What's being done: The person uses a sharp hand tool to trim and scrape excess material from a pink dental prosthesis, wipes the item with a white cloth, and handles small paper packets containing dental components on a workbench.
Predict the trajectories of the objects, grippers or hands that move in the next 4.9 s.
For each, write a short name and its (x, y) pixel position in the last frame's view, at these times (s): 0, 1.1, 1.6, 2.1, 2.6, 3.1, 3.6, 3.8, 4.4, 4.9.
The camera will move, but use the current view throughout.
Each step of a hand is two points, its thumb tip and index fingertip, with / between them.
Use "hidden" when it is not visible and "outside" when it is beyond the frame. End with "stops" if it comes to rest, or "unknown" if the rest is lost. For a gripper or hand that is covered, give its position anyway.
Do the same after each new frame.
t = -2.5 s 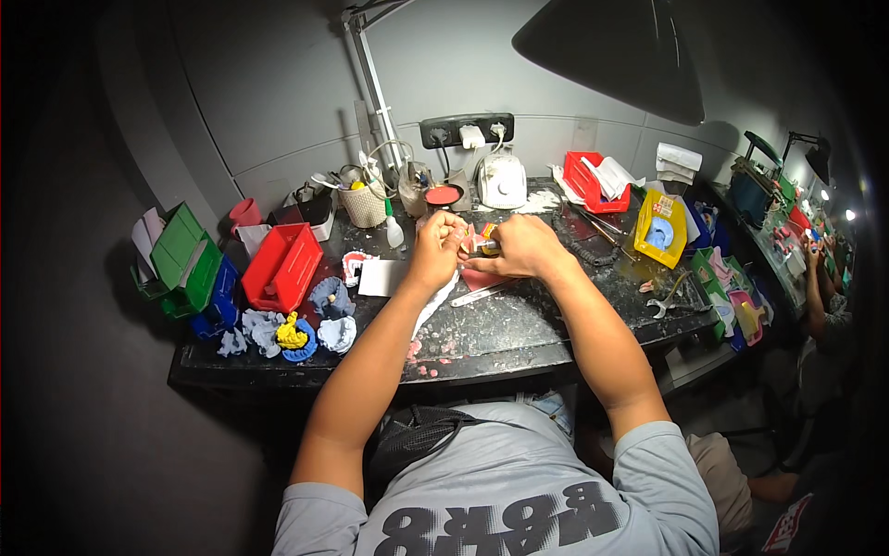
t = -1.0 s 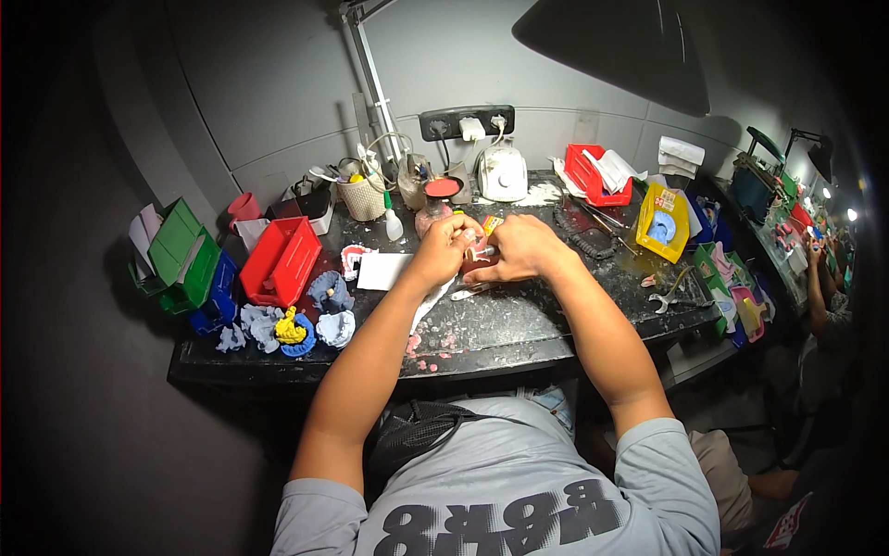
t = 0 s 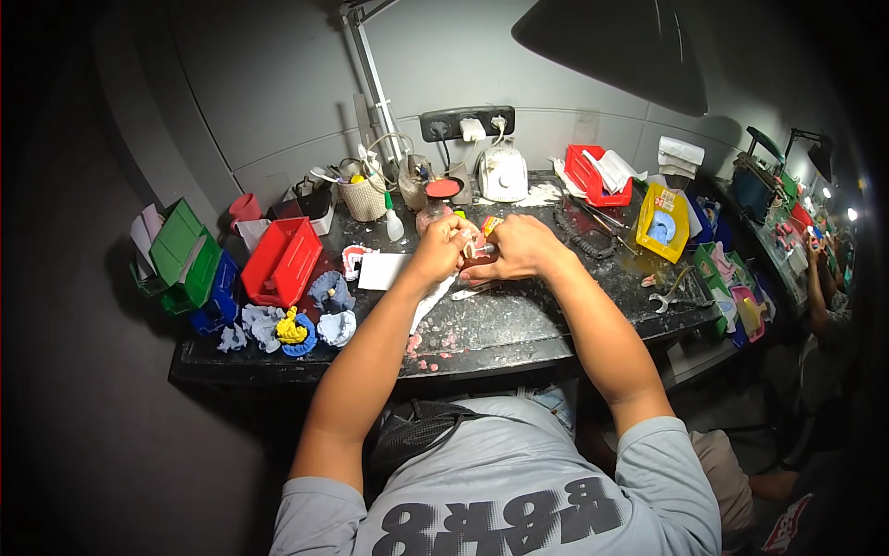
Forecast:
pink dental prosthesis: (471, 242) (471, 243) (470, 243) (470, 246) (464, 226) (464, 219) (457, 206) stops
gray rotary dental handpiece: (490, 249) (495, 246) (492, 245) (491, 249) (522, 227) (520, 226) (521, 224) (522, 224) (524, 208) (526, 208)
left hand: (468, 232)/(476, 233) (468, 229)/(478, 231) (467, 228)/(478, 233) (470, 230)/(480, 235) (456, 214)/(464, 220) (447, 208)/(456, 211) (444, 206)/(448, 206) (444, 205)/(446, 205) (442, 207)/(444, 193) (443, 208)/(447, 196)
right hand: (471, 276)/(511, 252) (473, 277)/(508, 253) (474, 273)/(512, 251) (473, 275)/(512, 253) (497, 247)/(526, 232) (495, 246)/(529, 239) (503, 237)/(522, 232) (505, 234)/(523, 231) (507, 212)/(523, 215) (508, 210)/(527, 214)

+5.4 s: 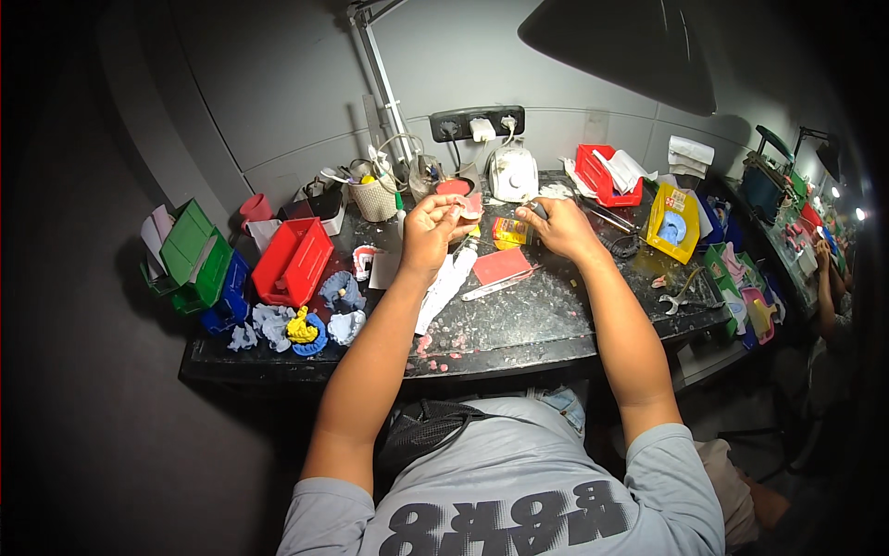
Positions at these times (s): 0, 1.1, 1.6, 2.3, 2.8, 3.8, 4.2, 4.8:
pink dental prosthesis: (468, 207) (477, 217) (481, 213) (487, 211) (485, 213) (472, 214) (470, 207) (468, 216)
gray rotary dental handpiece: (536, 208) (536, 208) (538, 209) (536, 212) (536, 212) (536, 212) (539, 209) (517, 236)
left hand: (457, 206)/(461, 201) (466, 216)/(474, 208) (468, 212)/(476, 206) (471, 217)/(479, 203) (469, 213)/(474, 202) (455, 207)/(465, 198) (453, 205)/(459, 201) (454, 208)/(461, 211)
right hand: (518, 211)/(537, 214) (518, 210)/(536, 214) (518, 212)/(535, 213) (515, 215)/(531, 211) (519, 215)/(532, 212) (515, 215)/(531, 214) (515, 208)/(521, 210) (496, 246)/(478, 216)

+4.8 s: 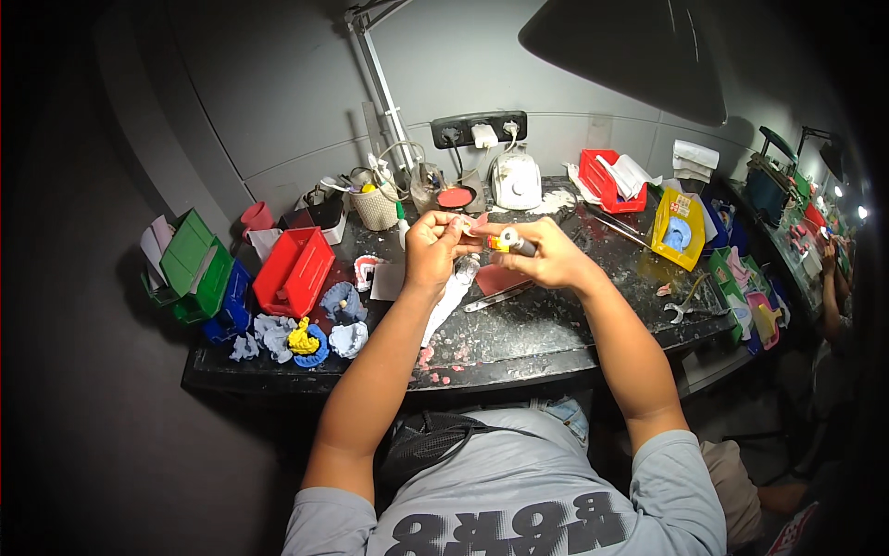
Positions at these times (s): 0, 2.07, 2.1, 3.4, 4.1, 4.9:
pink dental prosthesis: (471, 225) (491, 269) stops
gray rotary dental handpiece: (521, 246) (512, 269) (514, 266) (514, 269) stops
left hand: (457, 217)/(463, 220) (493, 247)/(498, 255) stops
right hand: (499, 257)/(481, 226) (493, 301)/(518, 271) (494, 301)/(520, 270) (495, 301)/(515, 270) (494, 308)/(516, 279) (493, 311)/(522, 280)

